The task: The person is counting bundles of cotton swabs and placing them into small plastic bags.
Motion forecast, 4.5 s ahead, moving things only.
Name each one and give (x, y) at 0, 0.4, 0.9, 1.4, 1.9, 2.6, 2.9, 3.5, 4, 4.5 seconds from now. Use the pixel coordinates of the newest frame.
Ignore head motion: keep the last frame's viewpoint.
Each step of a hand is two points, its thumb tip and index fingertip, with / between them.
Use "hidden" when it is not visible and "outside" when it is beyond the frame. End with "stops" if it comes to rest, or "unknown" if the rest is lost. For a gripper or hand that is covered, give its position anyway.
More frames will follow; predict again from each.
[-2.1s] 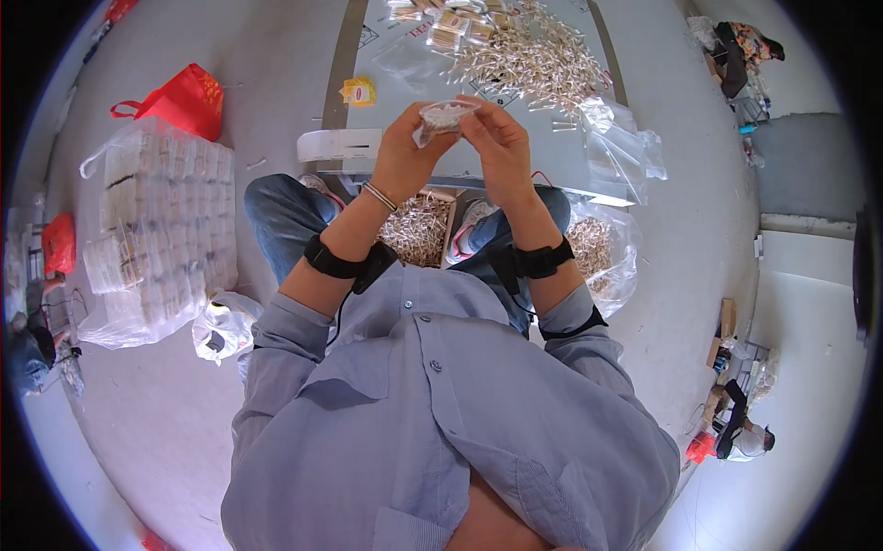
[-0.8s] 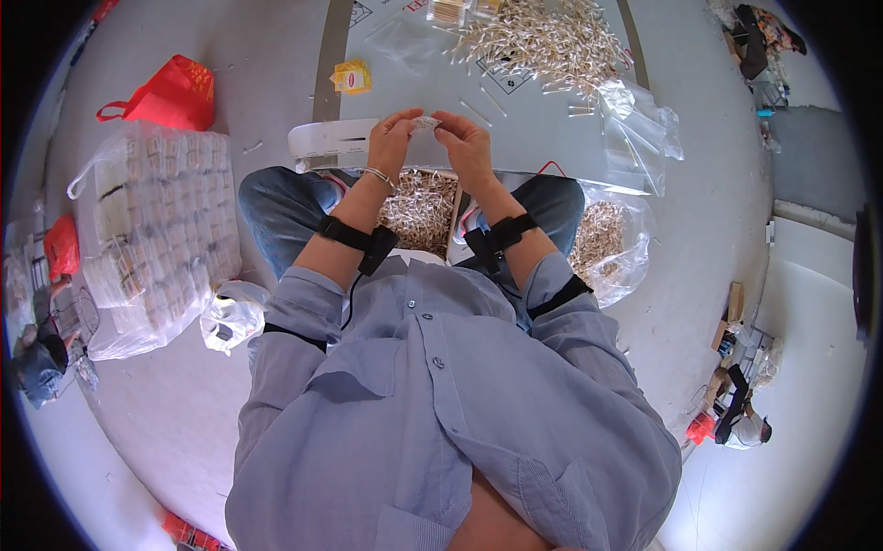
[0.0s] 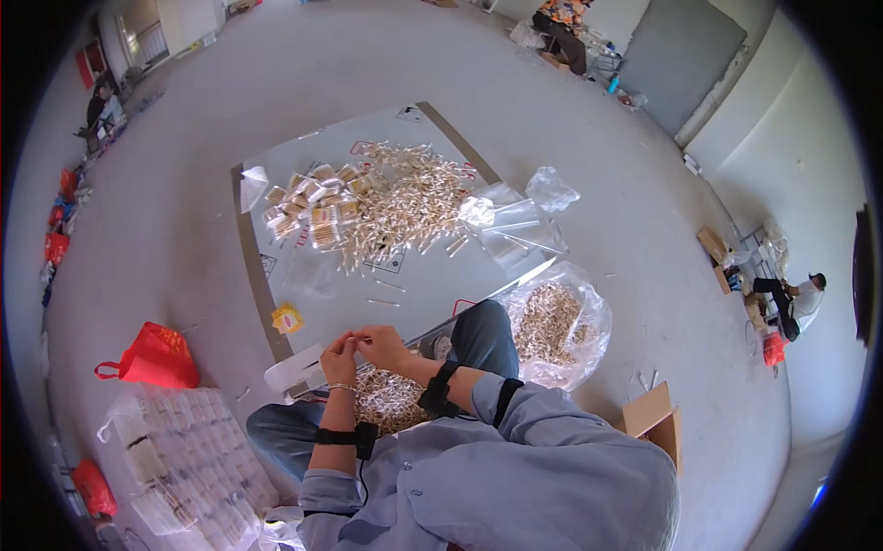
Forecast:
small plastic bag of cotton swabs with yellow label: (356, 344) (355, 343) (366, 344) (365, 350) (344, 334) (351, 338) (333, 336) (334, 341) stops
left hand: (352, 339)/(350, 332) (351, 339)/(347, 338) (361, 337)/(354, 341) (361, 341)/(351, 343) (371, 348)/(349, 316) (363, 343)/(344, 311) (349, 334)/(309, 302) (314, 337)/(309, 301) (311, 333)/(299, 311) (317, 337)/(302, 315)
right hand: (356, 344)/(354, 338) (358, 339)/(361, 336) (364, 336)/(369, 333) (363, 341)/(364, 340) (351, 320)/(352, 320) (354, 329)/(353, 327) (359, 338)/(357, 331) (368, 348)/(364, 345) (362, 361)/(358, 344) (370, 361)/(357, 361)

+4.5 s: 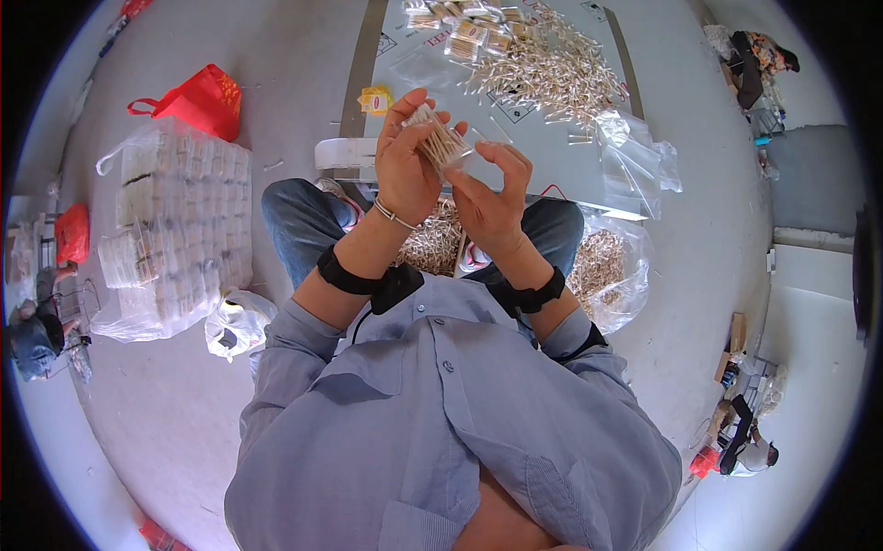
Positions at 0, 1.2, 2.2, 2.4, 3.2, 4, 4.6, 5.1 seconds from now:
small plastic bag of cotton swabs with yellow label: (439, 141) (447, 142) (451, 143) (453, 143) (457, 143) (463, 146) (441, 151) (433, 159)
left hand: (426, 124)/(422, 95) (429, 133)/(432, 91) (440, 148)/(433, 93) (438, 147)/(433, 96) (452, 145)/(446, 109) (432, 118)/(451, 104) (447, 160)/(443, 139) (433, 159)/(433, 149)
right hand: (462, 182)/(456, 172) (460, 180)/(470, 140) (464, 180)/(470, 141) (464, 181)/(471, 140) (481, 171)/(484, 137) (493, 153)/(486, 136) (461, 144)/(456, 141) (440, 161)/(437, 149)

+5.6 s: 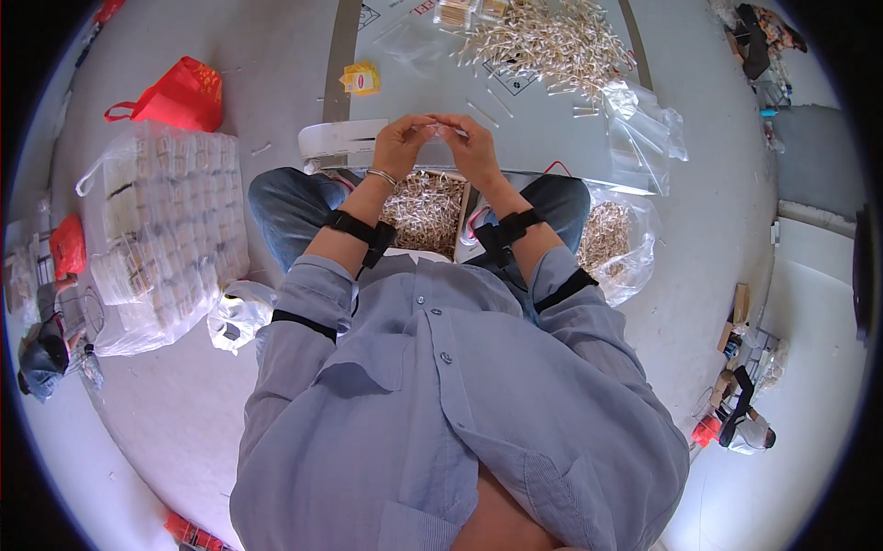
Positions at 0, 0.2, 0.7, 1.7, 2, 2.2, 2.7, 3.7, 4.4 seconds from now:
small plastic bag of cotton swabs with yellow label: (436, 134) (437, 130) (440, 136) (437, 138) (437, 139) (434, 139) (437, 139) (431, 142) (448, 147)
left hand: (433, 131)/(434, 123) (434, 125)/(436, 121) (429, 129)/(433, 123) (428, 129)/(427, 127) (431, 128)/(429, 128) (429, 128)/(429, 130) (425, 126)/(424, 123) (420, 125)/(416, 126) (440, 114)/(446, 122)
right hand: (444, 126)/(443, 121) (444, 124)/(443, 121) (452, 127)/(450, 125) (447, 134)/(449, 130) (445, 133)/(448, 128) (440, 131)/(442, 127) (454, 131)/(458, 124) (441, 131)/(445, 128) (464, 116)/(458, 122)

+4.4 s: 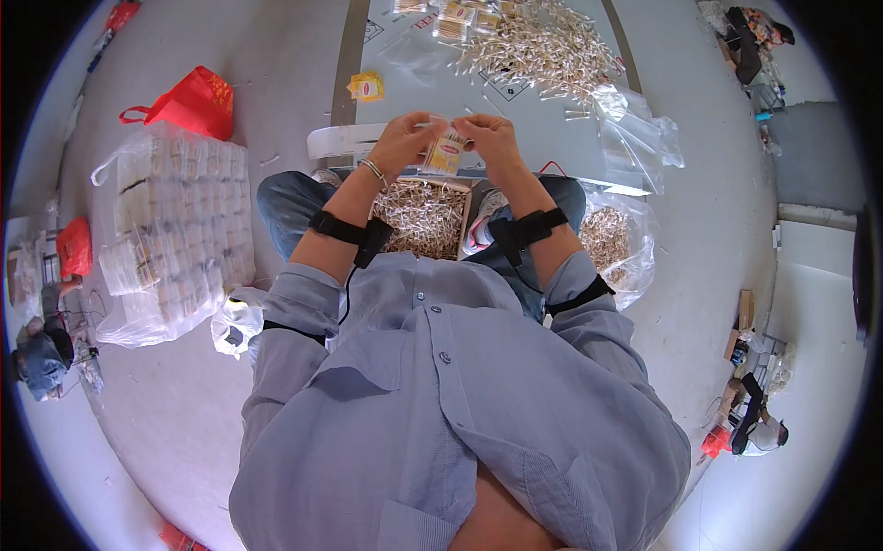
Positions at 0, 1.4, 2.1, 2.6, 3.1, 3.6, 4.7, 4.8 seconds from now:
small plastic bag of cotton swabs with yellow label: (444, 150) (448, 146) (501, 112) (472, 116) (469, 103) (462, 114) (422, 150) (422, 170)
left hand: (436, 119)/(441, 127) (448, 116)/(450, 115) (508, 163)/(491, 81) (473, 131)/(478, 94) (475, 128)/(474, 85) (459, 128)/(465, 103) (428, 123)/(426, 118) (432, 121)/(425, 114)
right hand: (458, 121)/(453, 127) (462, 120)/(461, 123) (493, 111)/(470, 113) (489, 116)/(457, 119) (499, 121)/(490, 92) (488, 120)/(482, 95) (436, 154)/(431, 142) (433, 158)/(426, 154)

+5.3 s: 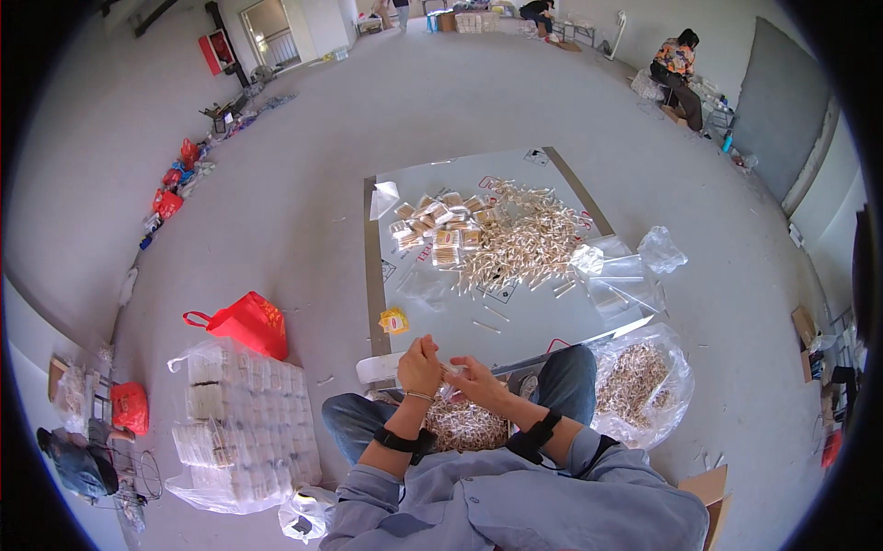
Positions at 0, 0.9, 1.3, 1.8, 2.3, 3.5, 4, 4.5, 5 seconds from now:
small plastic bag of cotton swabs with yellow label: (447, 375) (444, 357) (448, 352) (461, 374) (443, 254) stops
left hand: (430, 338)/(433, 352) (401, 339)/(440, 326) (412, 337)/(442, 323) (457, 370)/(459, 363) (438, 391)/(442, 389) (463, 423)/(460, 423) (439, 430)/(433, 432) (403, 537)/(402, 536) (423, 491)/(422, 491)
right hand: (449, 374)/(447, 371) (473, 364)/(478, 333) (466, 362)/(466, 350) (476, 382)/(480, 378) (451, 256)/(462, 256) (512, 316)/(518, 308) (513, 316)/(522, 303) (555, 428)/(554, 424) (495, 500)/(490, 492)

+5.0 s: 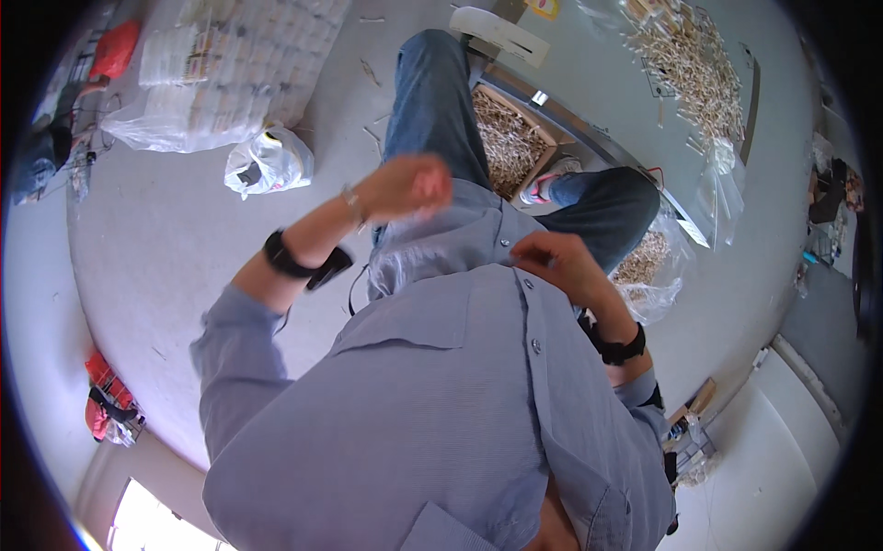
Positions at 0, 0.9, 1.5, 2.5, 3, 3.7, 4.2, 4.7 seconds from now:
empty small clear plastic bag: hidden hidden hidden (592, 6) (592, 12) (549, 44) (524, 47) (510, 67)
left hand: (446, 200)/(443, 199) (490, 14)/(485, 9) (523, 34)/(522, 33) (516, 85)/(526, 58) (514, 82)/(522, 60) (520, 27)/(535, 30) (508, 59)/(506, 37) (500, 78)/(503, 54)
right hand: (521, 269)/(520, 256) (440, 152)/(463, 128) (454, 144)/(479, 134) (596, 123)/(600, 114) (587, 34)/(585, 23) (562, 77)/(557, 76) (527, 66)/(522, 60) (515, 79)/(515, 79)

